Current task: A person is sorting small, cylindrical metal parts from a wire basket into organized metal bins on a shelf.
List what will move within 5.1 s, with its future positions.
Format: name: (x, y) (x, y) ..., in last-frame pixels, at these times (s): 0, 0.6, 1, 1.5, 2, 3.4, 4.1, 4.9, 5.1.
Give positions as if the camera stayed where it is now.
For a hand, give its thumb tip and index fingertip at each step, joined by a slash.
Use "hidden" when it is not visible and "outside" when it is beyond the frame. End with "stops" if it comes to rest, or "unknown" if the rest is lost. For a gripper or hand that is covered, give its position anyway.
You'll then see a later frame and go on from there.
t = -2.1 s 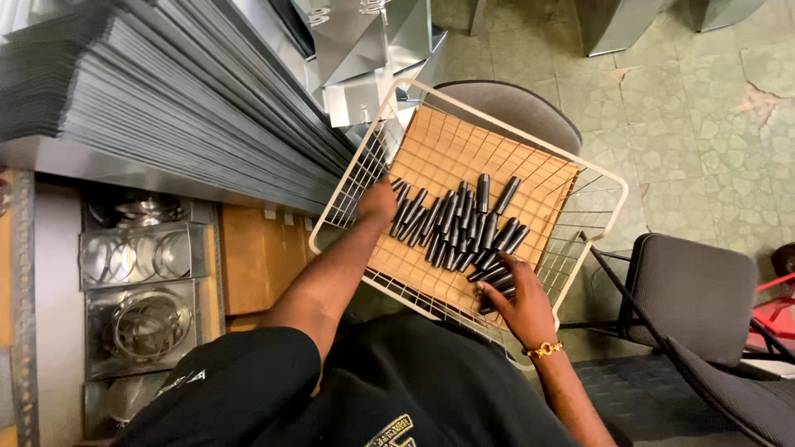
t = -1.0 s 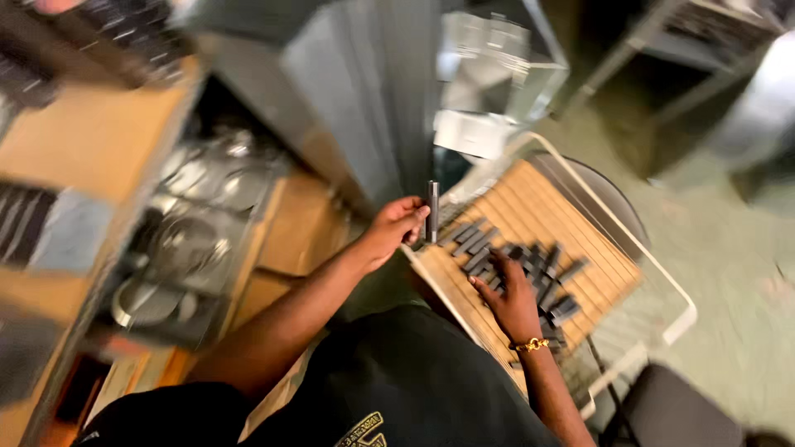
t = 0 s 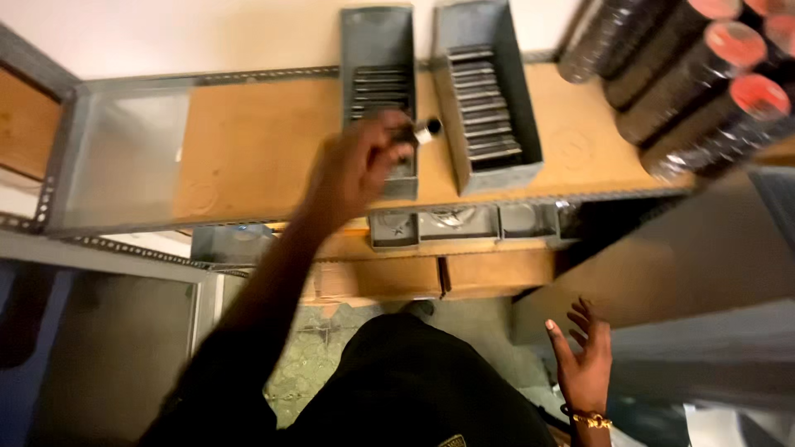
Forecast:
thin dark metal pipe nipple: (416, 133) (403, 151) (397, 173) hidden hidden hidden hidden (373, 156) (373, 156)
thick dark metal pipe nipple: hidden hidden hidden hidden hidden outside outside (513, 192) (499, 108)
left hand: (405, 149)/(404, 122) (386, 156)/(383, 154) (373, 159)/(375, 168) (447, 191)/(441, 179) outside outside outside (516, 209)/(527, 181) (507, 137)/(511, 101)
right hand: (552, 326)/(578, 301) (556, 319)/(584, 298) (562, 331)/(588, 312) (563, 385)/(597, 374) outside outside outside (572, 438)/(614, 344) (555, 387)/(601, 307)

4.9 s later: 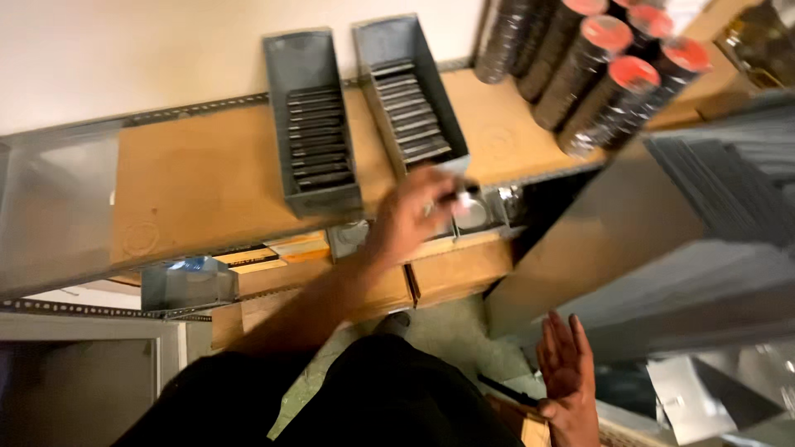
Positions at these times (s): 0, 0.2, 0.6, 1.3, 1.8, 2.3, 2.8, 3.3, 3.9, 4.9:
thick dark metal pipe nipple: (455, 195) (431, 123) (446, 151) (441, 151) (435, 155) stops
thick dark metal pipe nipple: outside outside outside outside outside outside outside outside outside (522, 189)
left hand: (462, 210)/(466, 183) (443, 147)/(441, 114) (444, 169)/(442, 147) (445, 156)/(431, 151) (542, 275)/(547, 256) (607, 426)/(617, 417) outside outside outside (515, 215)/(525, 191)
right hand: (550, 415)/(573, 320) (525, 369)/(554, 288) (491, 280)/(529, 212) (504, 298)/(547, 243) (562, 410)/(617, 362) outside outside outside outside (541, 347)/(607, 316)

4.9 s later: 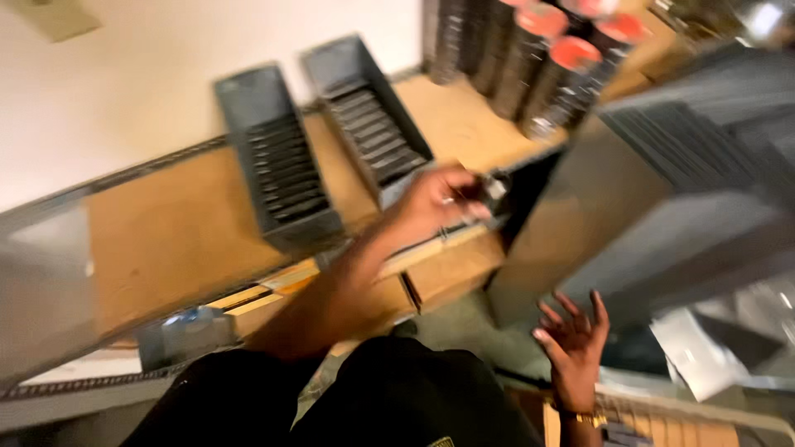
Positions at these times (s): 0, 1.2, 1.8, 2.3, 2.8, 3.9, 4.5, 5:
thick dark metal pipe nipple: (484, 190) (397, 146) (401, 146) hidden hidden hidden hidden hidden
left hand: (485, 215)/(491, 189) (392, 148)/(383, 154) (404, 144)/(396, 150) (546, 230)/(543, 222) (596, 442)/(608, 431) outside/(613, 439) outside/(611, 442) outside/(610, 445)
right hand: (537, 335)/(594, 294) (532, 326)/(576, 297) (542, 344)/(592, 315) (588, 412)/(649, 396) outside outside outside outside

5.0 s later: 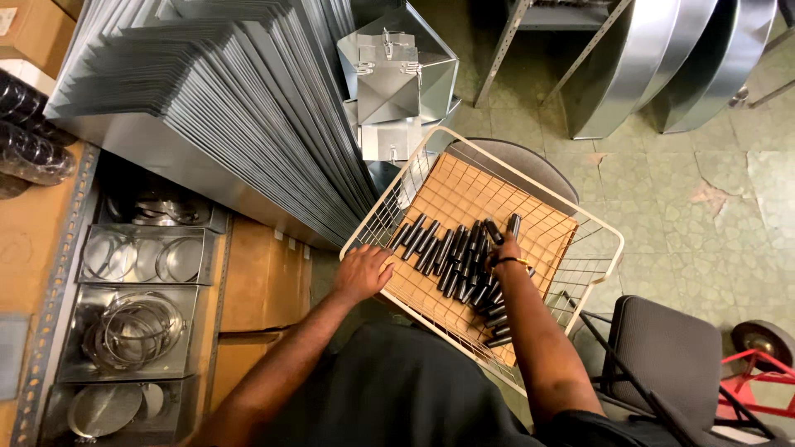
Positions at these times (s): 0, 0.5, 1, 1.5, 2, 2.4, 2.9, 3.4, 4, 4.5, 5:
thick dark metal pipe nipple: (494, 232) (404, 241) (56, 314) outside outside hidden hidden hidden hidden hidden outside
thin dark metal pipe nipple: hidden hidden hidden hidden hidden hidden hidden hidden (416, 257) (313, 269) outside
left hand: (394, 266)/(392, 254) (389, 263)/(391, 243) (68, 324)/(60, 305) outside outside (81, 257)/(63, 241) (363, 261)/(362, 248) (375, 269)/(371, 253) (380, 269)/(370, 252) (327, 276)/(317, 283) outside
right hand: (502, 233)/(496, 243) (424, 252)/(421, 276) (300, 267)/(316, 276) (204, 261)/(231, 285) (226, 257)/(250, 285) (299, 259)/(316, 288) (412, 279)/(421, 290) (423, 281)/(432, 232) (398, 279)/(421, 220) (305, 327)/(295, 253) (218, 345)/(185, 276)

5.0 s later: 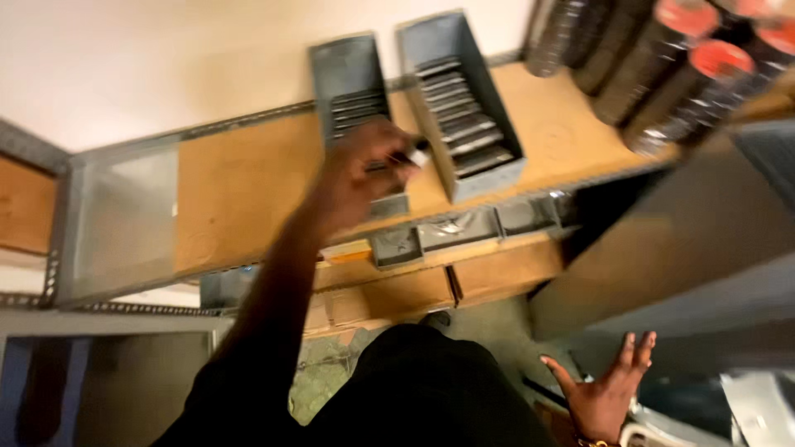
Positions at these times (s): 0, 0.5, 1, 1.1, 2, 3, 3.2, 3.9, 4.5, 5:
thin dark metal pipe nipple: (405, 155) (384, 172) hidden hidden hidden hidden hidden hidden hidden hidden
thin dark metal pipe nipple: hidden hidden hidden hidden hidden hidden hidden outside outside (638, 407)
left hand: (413, 172)/(419, 147) (380, 187)/(368, 178) (374, 197)/(383, 196) (369, 193)/(374, 196) (594, 338)/(592, 328) outside outside outside outside (642, 423)/(651, 415)
right hand: (545, 361)/(633, 336) (539, 277)/(589, 248) (537, 266)/(586, 238) (542, 266)/(591, 240) (600, 413)/(671, 428) outside outside outside outside outside

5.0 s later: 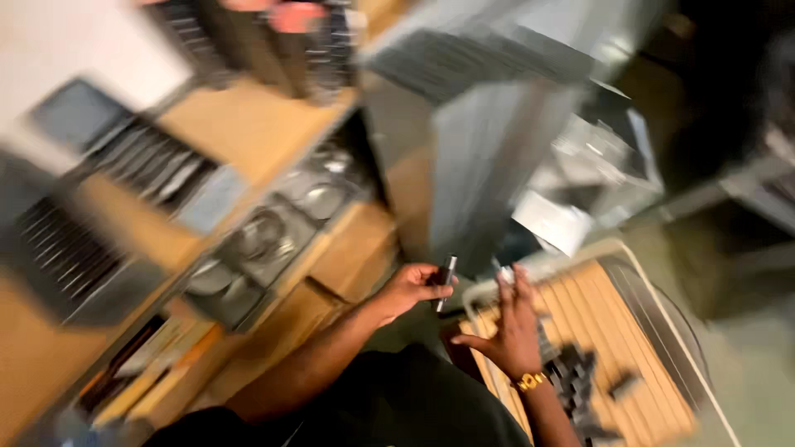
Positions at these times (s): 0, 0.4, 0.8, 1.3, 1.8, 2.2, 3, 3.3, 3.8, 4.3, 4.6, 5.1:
thin dark metal pipe nipple: (445, 283) (233, 248) (48, 248) (120, 269) (143, 278) (149, 270) hidden hidden hidden hidden hidden hidden
left hand: (451, 292)/(456, 282) (242, 261)/(243, 234) (67, 277)/(30, 239) (109, 295)/(101, 279) (114, 295)/(125, 293) (124, 294)/(125, 287) (219, 242)/(213, 233) (401, 230)/(397, 224) (517, 325)/(518, 319) (506, 330)/(502, 322) stops
right hand: (452, 342)/(500, 273) (422, 309)/(439, 245) (388, 291)/(397, 229) (345, 265)/(355, 201) (338, 265)/(343, 202) (355, 274)/(367, 213) (424, 314)/(455, 256) (481, 336)/(529, 287) (532, 376)/(560, 364) (536, 369)/(566, 354) (511, 328)/(548, 293) (506, 322)/(555, 298)

